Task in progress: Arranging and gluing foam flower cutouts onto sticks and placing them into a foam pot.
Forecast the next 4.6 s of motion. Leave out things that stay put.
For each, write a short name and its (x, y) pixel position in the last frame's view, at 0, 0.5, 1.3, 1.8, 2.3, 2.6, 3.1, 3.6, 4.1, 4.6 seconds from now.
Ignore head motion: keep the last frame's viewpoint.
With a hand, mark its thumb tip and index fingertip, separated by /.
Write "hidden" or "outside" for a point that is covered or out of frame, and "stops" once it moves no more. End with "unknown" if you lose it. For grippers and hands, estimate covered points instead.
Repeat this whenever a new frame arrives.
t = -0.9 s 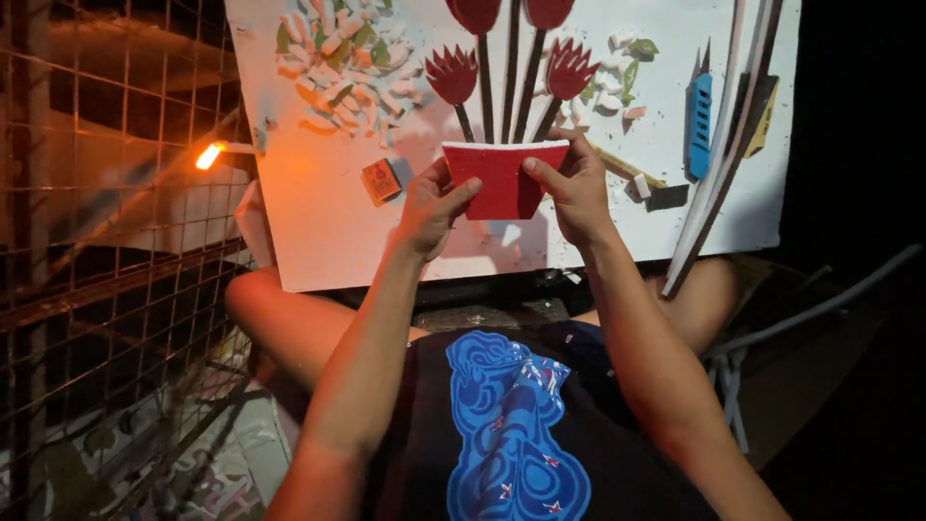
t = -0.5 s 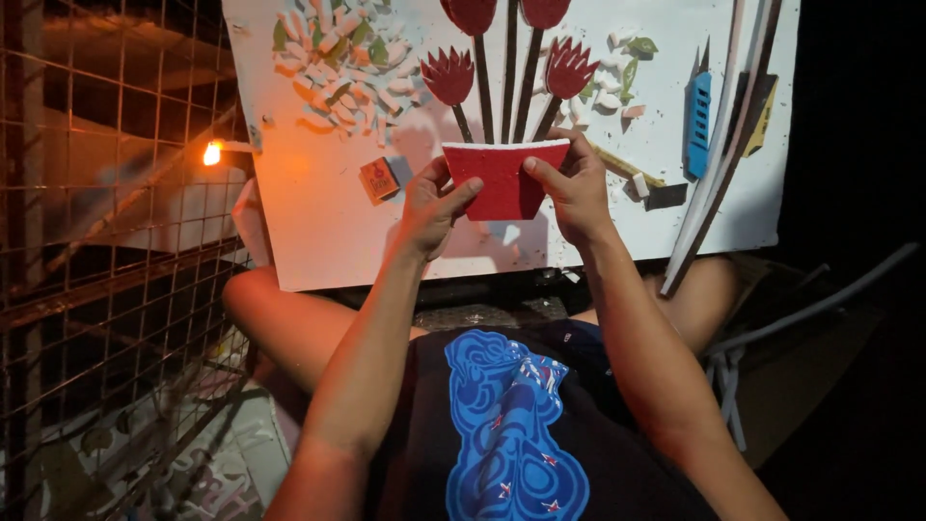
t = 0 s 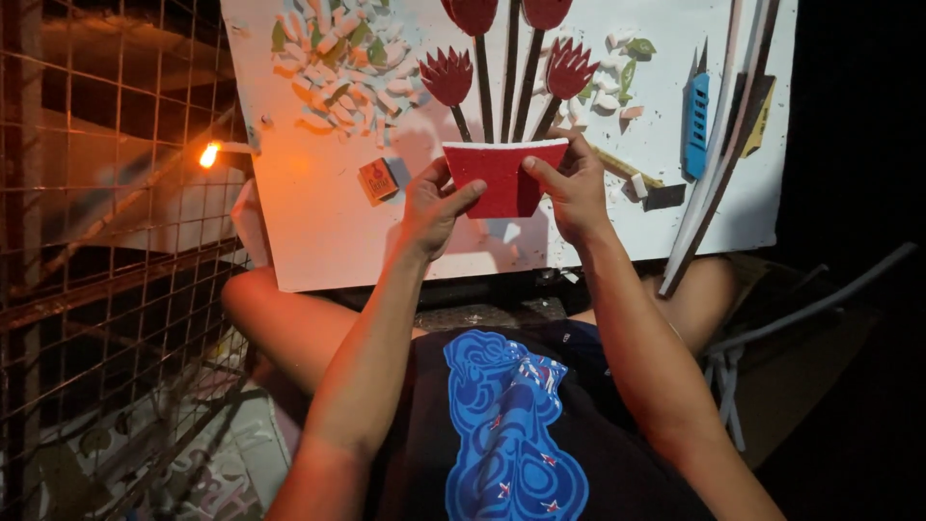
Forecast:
red foam flower pot with flowers: (503, 161) (503, 160) (498, 169) (500, 168) (488, 151) (475, 144) (462, 135) (488, 142) (502, 153) (503, 153)
left hand: (484, 184)/(469, 160) (481, 180)/(470, 162) (465, 177)/(462, 170) (462, 174)/(464, 166) (468, 171)/(454, 151) (457, 159)/(442, 142) (449, 151)/(432, 137) (472, 159)/(455, 142) (482, 176)/(471, 159) (483, 178)/(476, 165)
right hand: (522, 166)/(545, 136) (522, 164)/(543, 133) (516, 168)/(536, 137) (516, 166)/(538, 134) (543, 152)/(544, 135) (479, 214)/(497, 215) (476, 225)/(491, 218) (487, 166)/(505, 169) (449, 125)/(472, 126) (452, 126)/(472, 128)

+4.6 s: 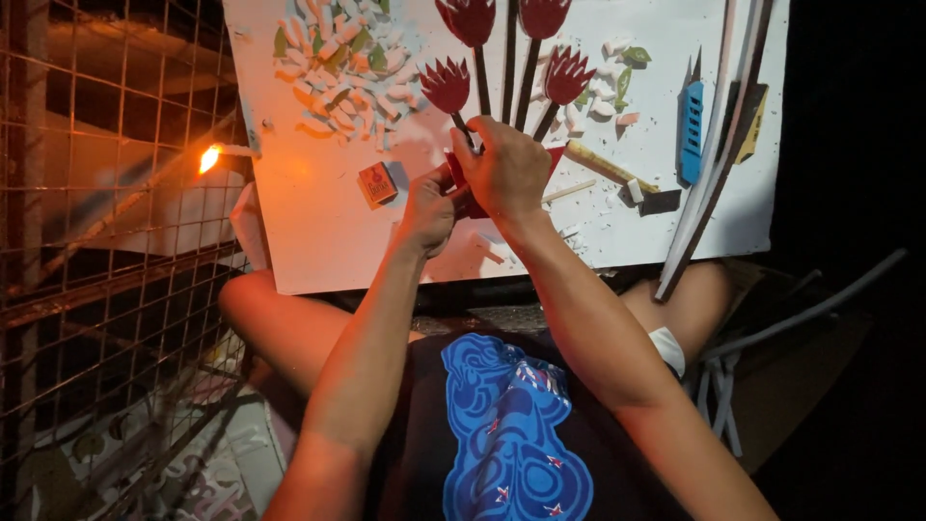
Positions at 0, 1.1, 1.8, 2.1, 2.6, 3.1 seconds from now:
red foam flower pot with flowers: (502, 156) (482, 159) (480, 162) stops
thin translucent glue stick: (572, 190) (572, 190) (422, 241) (357, 263) (217, 177) (209, 172)
left hand: (482, 181)/(475, 169) (466, 171)/(457, 161) (465, 177)/(456, 165) (462, 187)/(455, 182) (469, 184)/(458, 174) (463, 184)/(461, 174)
right hand: (452, 130)/(472, 132) (557, 195)/(557, 186) (590, 198)/(590, 191) (415, 199)/(416, 179) (256, 195)/(265, 192) (249, 189)/(256, 190)

